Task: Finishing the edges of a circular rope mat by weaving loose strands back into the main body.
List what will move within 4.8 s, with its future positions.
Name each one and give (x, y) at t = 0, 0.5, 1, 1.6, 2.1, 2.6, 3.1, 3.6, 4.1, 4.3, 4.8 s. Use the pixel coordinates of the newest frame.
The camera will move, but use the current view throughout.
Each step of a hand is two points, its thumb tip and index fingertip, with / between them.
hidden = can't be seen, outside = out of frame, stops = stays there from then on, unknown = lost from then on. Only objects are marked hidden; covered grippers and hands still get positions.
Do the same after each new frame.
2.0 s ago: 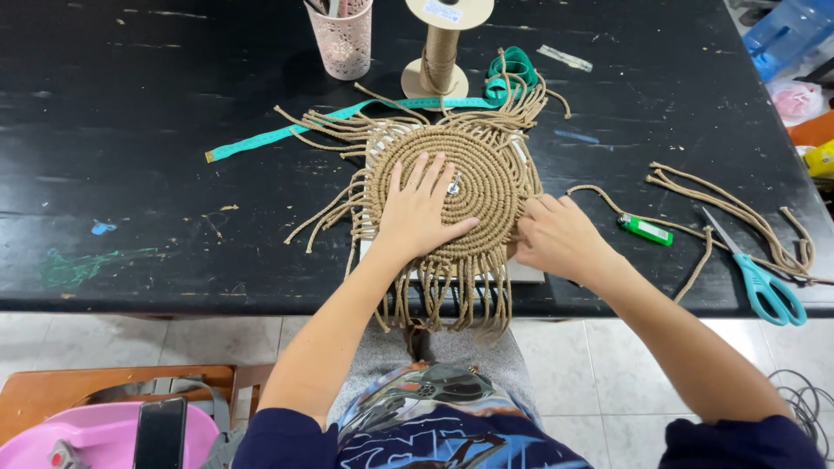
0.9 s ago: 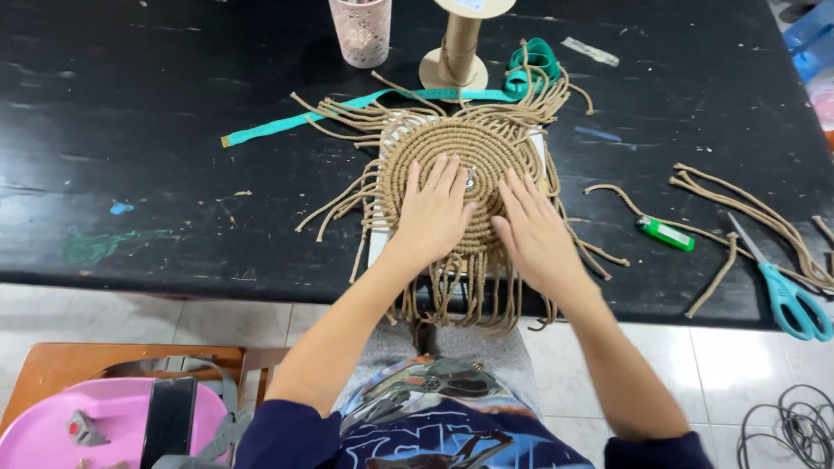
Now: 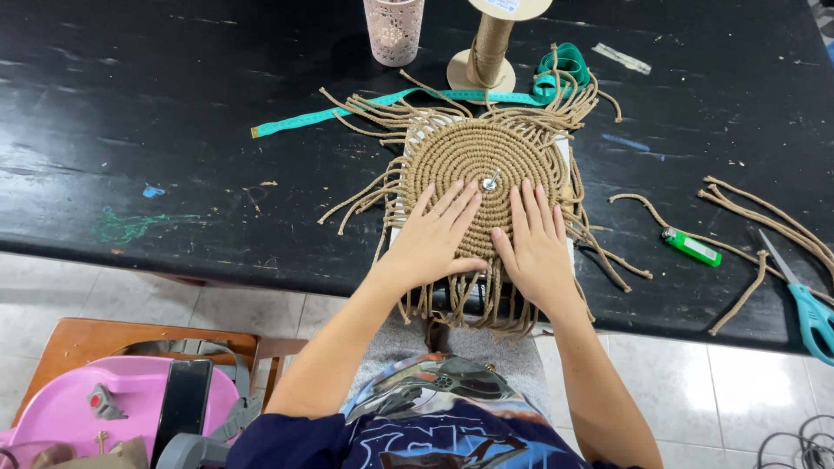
left hand: (486, 270)/(481, 198) (450, 307)/(455, 281) (471, 307)/(463, 307) (484, 334)/(480, 292) (497, 312)/(502, 304) (496, 333)/(497, 332) (486, 276)/(487, 257) (488, 268)/(481, 262) (499, 315)/(473, 293) (504, 285)/(501, 261) (485, 268)/(481, 266)
right hand: (493, 230)/(511, 189) (490, 273)/(493, 270) (483, 275)/(489, 280) (491, 300)/(507, 309) (505, 302)/(512, 302) (507, 275)/(486, 268) (517, 264)/(519, 243) (503, 272)/(498, 268) (505, 266)/(496, 276) (512, 262)/(500, 262) (501, 280)/(497, 257)

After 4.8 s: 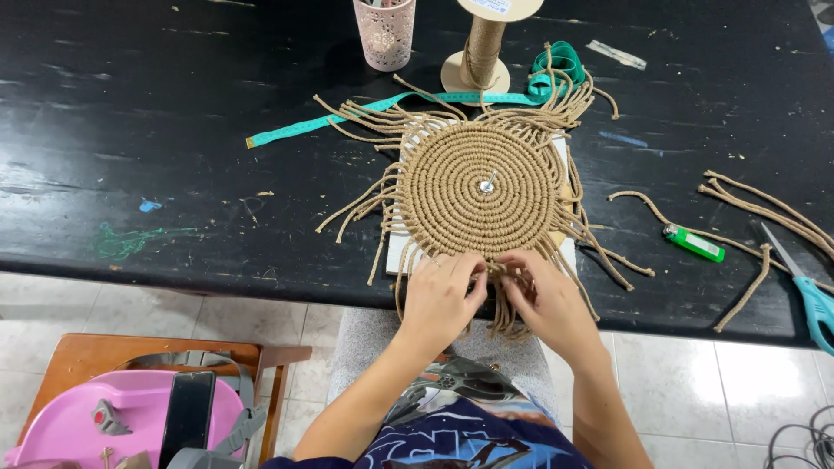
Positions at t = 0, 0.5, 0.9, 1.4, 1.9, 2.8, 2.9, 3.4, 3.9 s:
left hand: (486, 271)/(481, 269) (475, 268)/(472, 265) (470, 267)/(467, 263) (452, 308)/(449, 279) (510, 260)/(510, 245) (495, 259)/(493, 250) (496, 260)/(492, 251) (487, 258)/(481, 251) (494, 295)/(476, 300)
right hand: (503, 282)/(497, 259) (497, 275)/(495, 258) (495, 263)/(490, 254) (482, 266)/(489, 262) (497, 277)/(511, 251) (503, 263)/(504, 261) (486, 273)/(497, 261) (498, 277)/(518, 255) (504, 270)/(522, 258)

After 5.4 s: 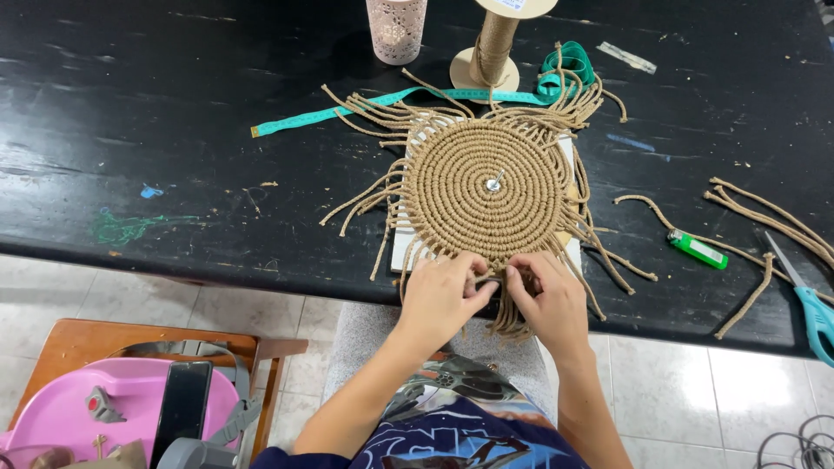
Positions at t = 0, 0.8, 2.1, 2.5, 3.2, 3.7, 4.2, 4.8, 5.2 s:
left hand: (493, 285)/(482, 276) (487, 267)/(487, 264) (491, 264)/(488, 261) (489, 266)/(491, 259) (489, 266)/(488, 258) (493, 266)/(488, 262) (492, 262)/(487, 259) stops
right hand: (508, 268)/(509, 269) (500, 270)/(509, 269) (502, 264)/(509, 259) (502, 263)/(510, 255) (500, 271)/(499, 258) (507, 265)/(501, 258) (502, 261)/(500, 253) (502, 261)/(503, 257) (500, 270)/(504, 263)

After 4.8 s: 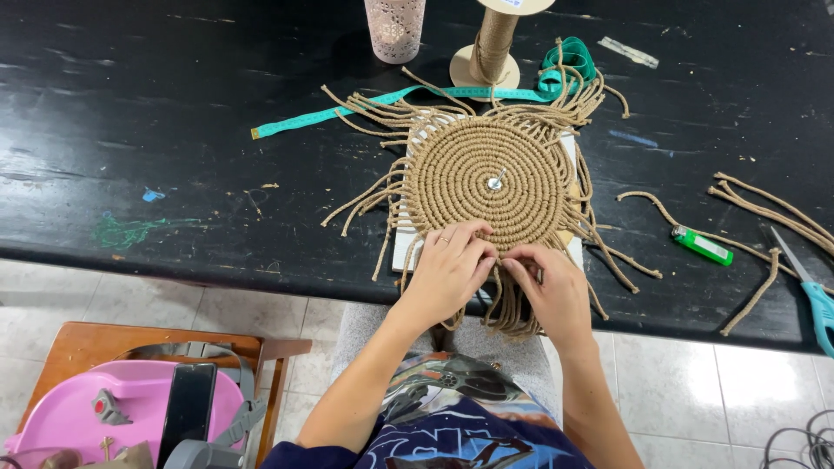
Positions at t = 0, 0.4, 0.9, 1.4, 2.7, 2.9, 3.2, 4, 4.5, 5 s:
left hand: (495, 260)/(487, 258) (498, 259)/(488, 255) (501, 280)/(490, 271) (488, 268)/(482, 268) (487, 263)/(487, 265) (484, 264)/(485, 266) (487, 268)/(487, 268) (491, 275)/(485, 275) (493, 266)/(487, 259) (496, 276)/(498, 252)

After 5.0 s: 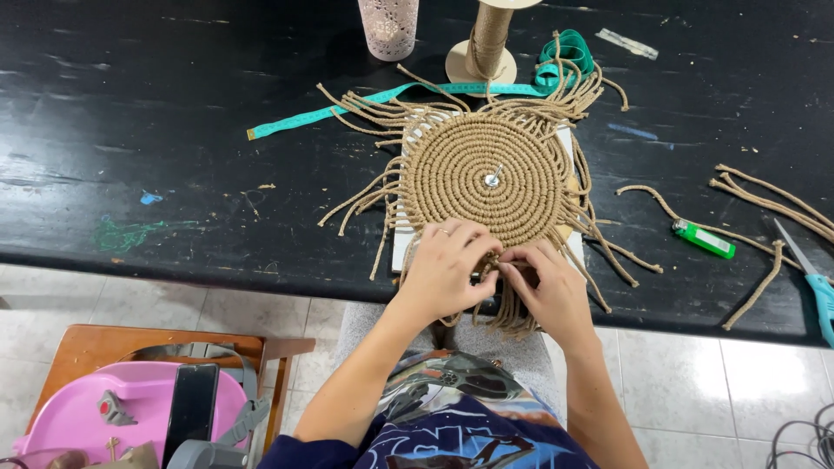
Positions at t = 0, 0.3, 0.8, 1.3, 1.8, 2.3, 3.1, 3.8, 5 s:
left hand: (494, 273)/(496, 250) (494, 264)/(492, 257) (488, 263)/(487, 254) (483, 272)/(474, 267) (480, 271)/(475, 271) (501, 268)/(490, 252) (503, 281)/(480, 261) (509, 321)/(511, 294) (504, 289)/(514, 298)
right hand: (502, 266)/(503, 261) (500, 267)/(503, 263) (500, 265)/(505, 265) (500, 264)/(499, 259) (499, 259)/(495, 260) (509, 258)/(509, 255) (513, 289)/(532, 282) (516, 291)/(515, 287) (510, 301)/(518, 302)

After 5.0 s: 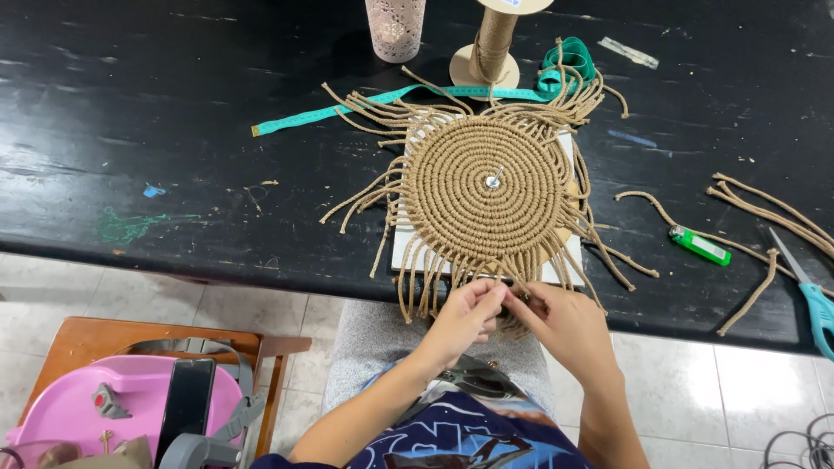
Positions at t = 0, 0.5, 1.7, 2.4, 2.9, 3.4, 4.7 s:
left hand: (502, 289)/(512, 298) (511, 280)/(504, 277) (513, 328)/(475, 322) (487, 261)/(486, 258) (480, 267)/(478, 265) (476, 293)/(465, 292) (503, 259)/(499, 251)
right hand: (508, 301)/(516, 302) (520, 283)/(510, 278) (512, 272)/(512, 276) (509, 282)/(510, 262) (502, 263)/(499, 258) (496, 262)/(503, 262) (503, 268)/(505, 264)

